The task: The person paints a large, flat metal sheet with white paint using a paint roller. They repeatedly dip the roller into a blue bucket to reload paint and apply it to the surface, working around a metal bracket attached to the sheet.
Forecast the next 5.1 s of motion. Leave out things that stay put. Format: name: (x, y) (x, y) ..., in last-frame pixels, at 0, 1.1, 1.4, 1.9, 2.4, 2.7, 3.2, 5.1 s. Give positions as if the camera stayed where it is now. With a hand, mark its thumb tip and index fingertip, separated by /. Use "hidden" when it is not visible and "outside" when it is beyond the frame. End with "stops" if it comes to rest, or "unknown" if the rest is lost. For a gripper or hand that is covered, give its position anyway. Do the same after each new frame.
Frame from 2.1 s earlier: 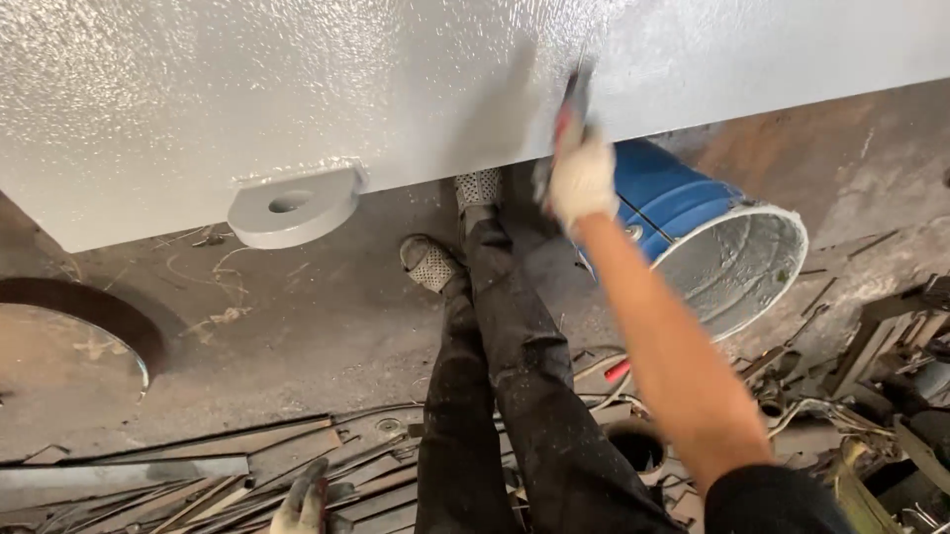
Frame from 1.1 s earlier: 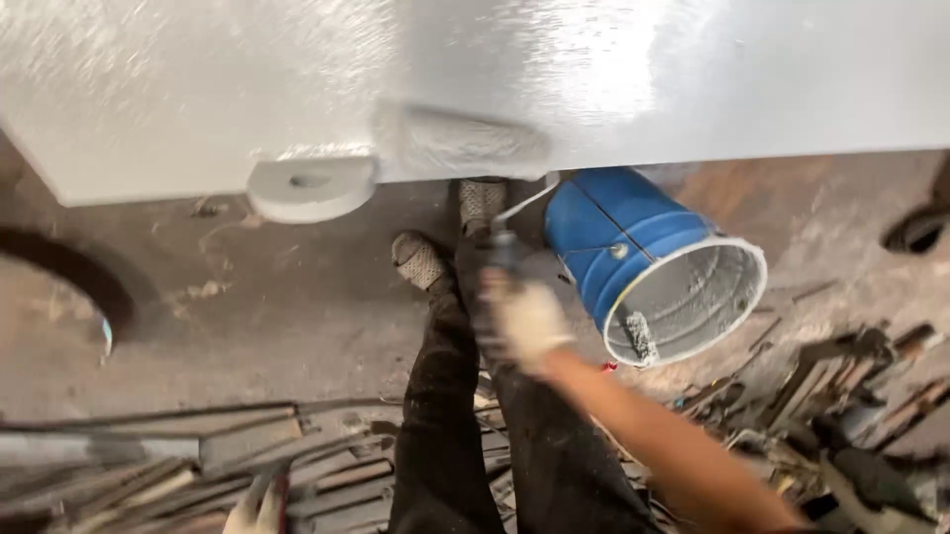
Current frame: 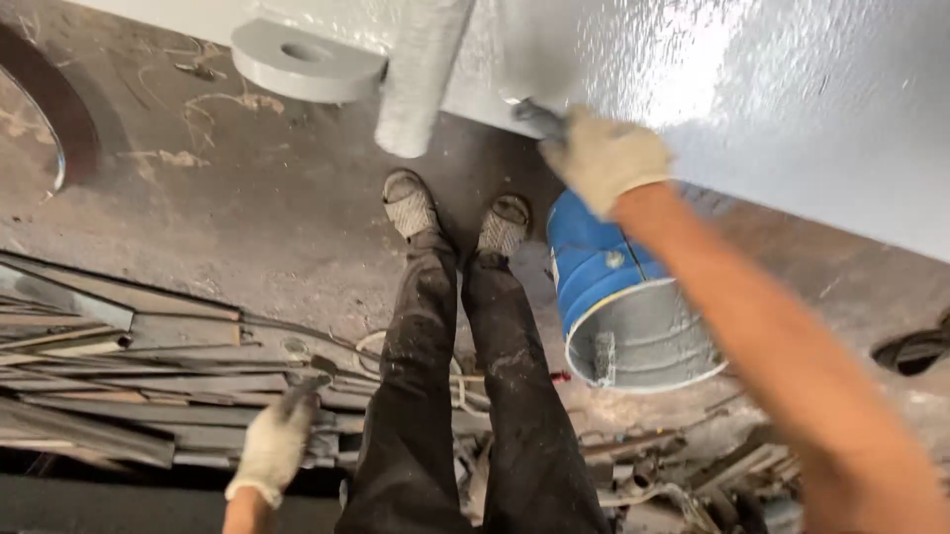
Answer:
large paint roller with black handle: (427, 67) (690, 129) (646, 43) outside (711, 113) (774, 227) (590, 367) (609, 289)
left hand: (310, 398)/(308, 387) (288, 422)/(293, 411) (286, 399)/(291, 386) (242, 341)/(251, 329) (330, 317)/(327, 303) (529, 418)/(525, 398) (684, 529)/(678, 499) unknown
right hand: (556, 141)/(581, 125) (804, 231)/(843, 234) (770, 164)/(816, 172) (684, 47)/(737, 63) (764, 247)/(782, 256) (778, 411)/(770, 409) (635, 493)/(644, 454) (651, 324)/(647, 312)

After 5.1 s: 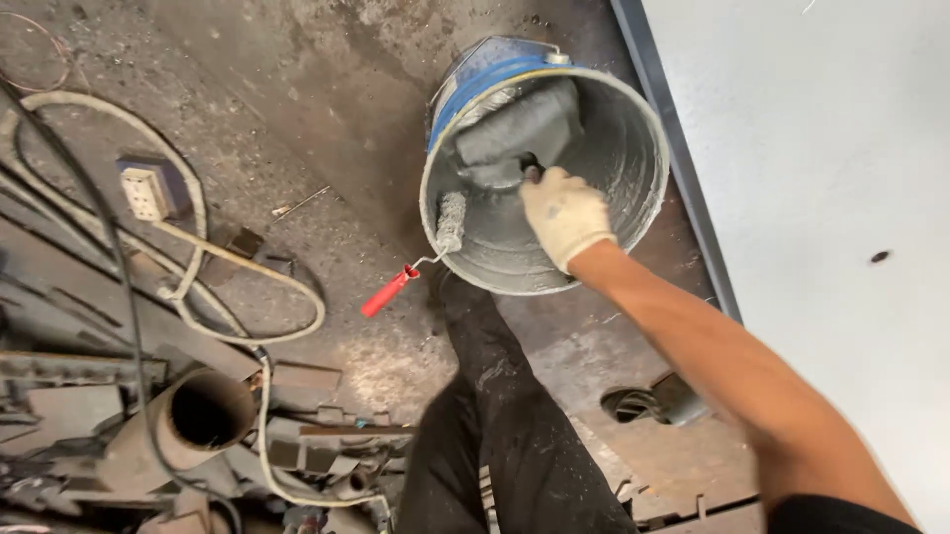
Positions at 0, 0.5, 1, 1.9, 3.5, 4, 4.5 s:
large paint roller with black handle: (518, 131) (525, 187) (578, 269) (560, 233) (544, 198) (595, 212) (657, 220)
right hand: (541, 197)/(540, 186) (563, 237)/(555, 223) (716, 381)/(706, 333) (647, 350)/(661, 293) (674, 342)/(679, 291) (672, 333)/(673, 312) (712, 333)/(721, 283)

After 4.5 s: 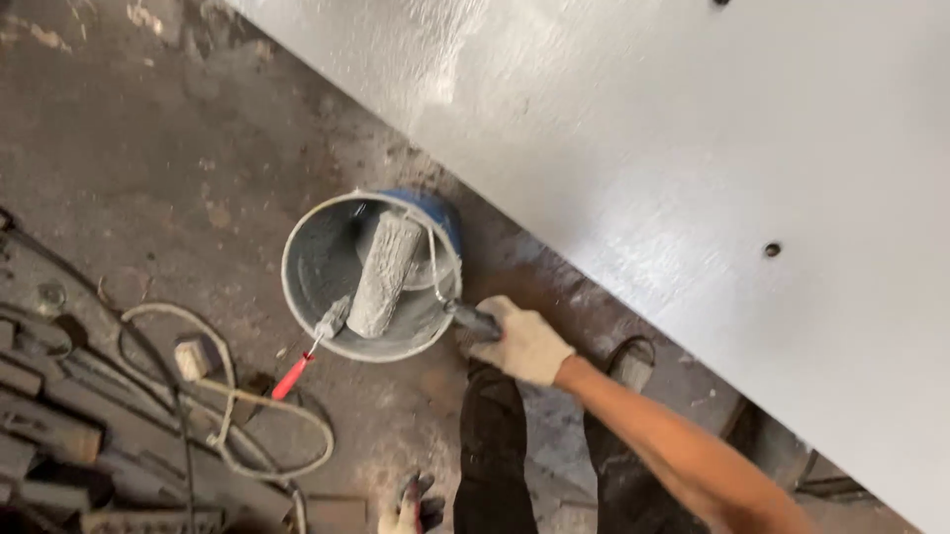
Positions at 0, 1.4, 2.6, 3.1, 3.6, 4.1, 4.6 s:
large paint roller with black handle: (387, 276) (858, 117) outside (893, 87) (842, 90) (785, 94) outside
right hand: (476, 350)/(486, 310) outside outside outside outside (842, 200)/(865, 179) (803, 12)/outside

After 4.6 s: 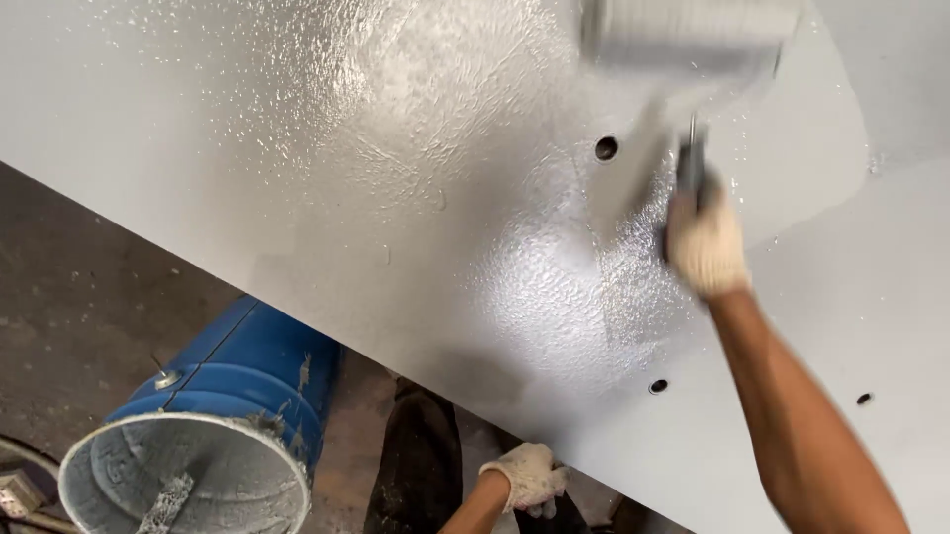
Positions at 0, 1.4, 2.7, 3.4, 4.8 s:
large paint roller with black handle: (692, 36) (690, 319) (429, 231) (534, 376) (539, 392)
left hand: (567, 472)/(549, 499) (549, 505)/(523, 514) (574, 510)/(564, 513) outside outside
right hand: (685, 189)/(700, 170) (748, 419)/(771, 417) (510, 330)/(535, 309) (588, 465)/(613, 460) (614, 507)/(619, 500)

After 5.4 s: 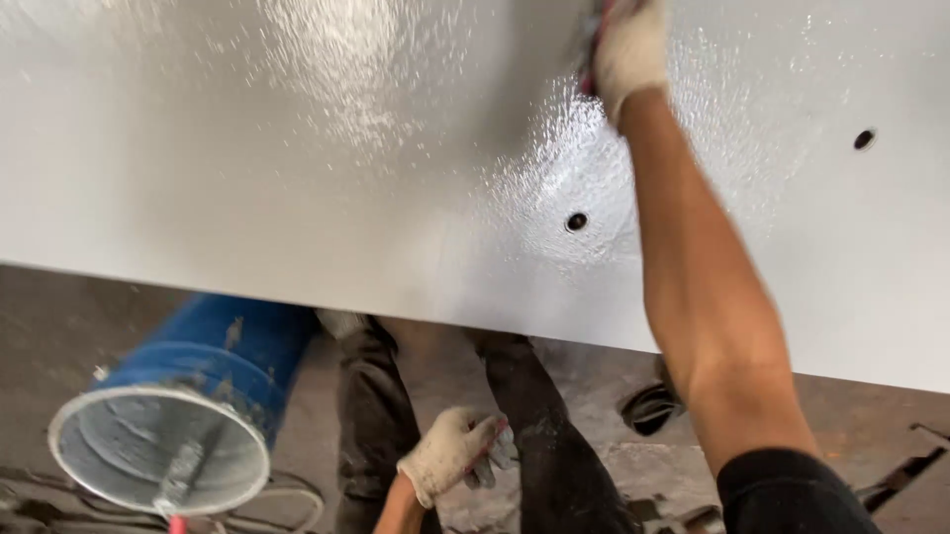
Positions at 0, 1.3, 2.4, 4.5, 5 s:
large paint roller with black handle: (597, 37) (512, 14) hidden outside (150, 106)
left hand: (501, 423)/(498, 449) (408, 314)/(421, 291) outside outside (208, 265)/(209, 277)
right hand: (607, 26)/(602, 35) (493, 189)/(500, 158) (516, 381)/(518, 358) unknown

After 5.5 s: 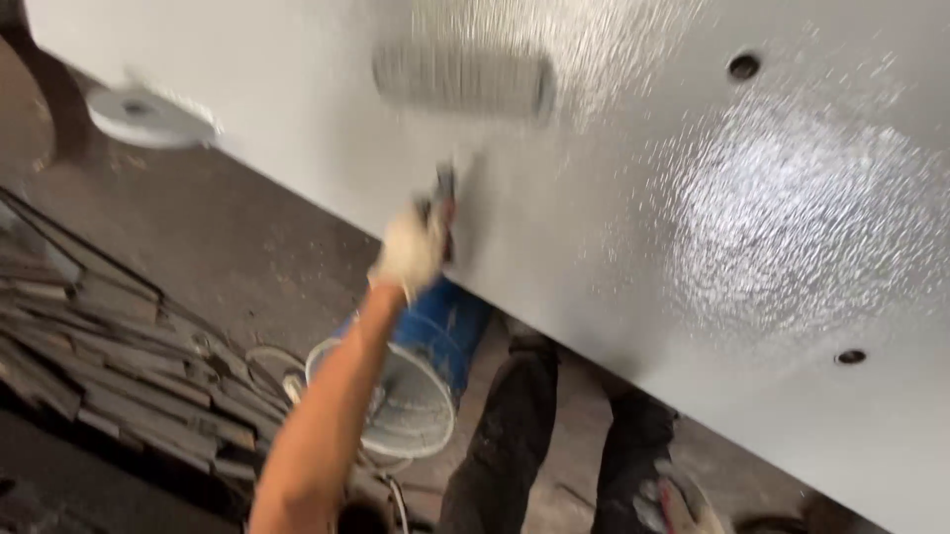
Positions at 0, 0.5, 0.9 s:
large paint roller with black handle: (463, 83) (531, 271) (509, 260)
left hand: (447, 202)/(440, 218) (577, 368)/(559, 373) (552, 343)/(539, 347)
right hand: (662, 496)/(654, 481) (705, 525)/(692, 502) outside

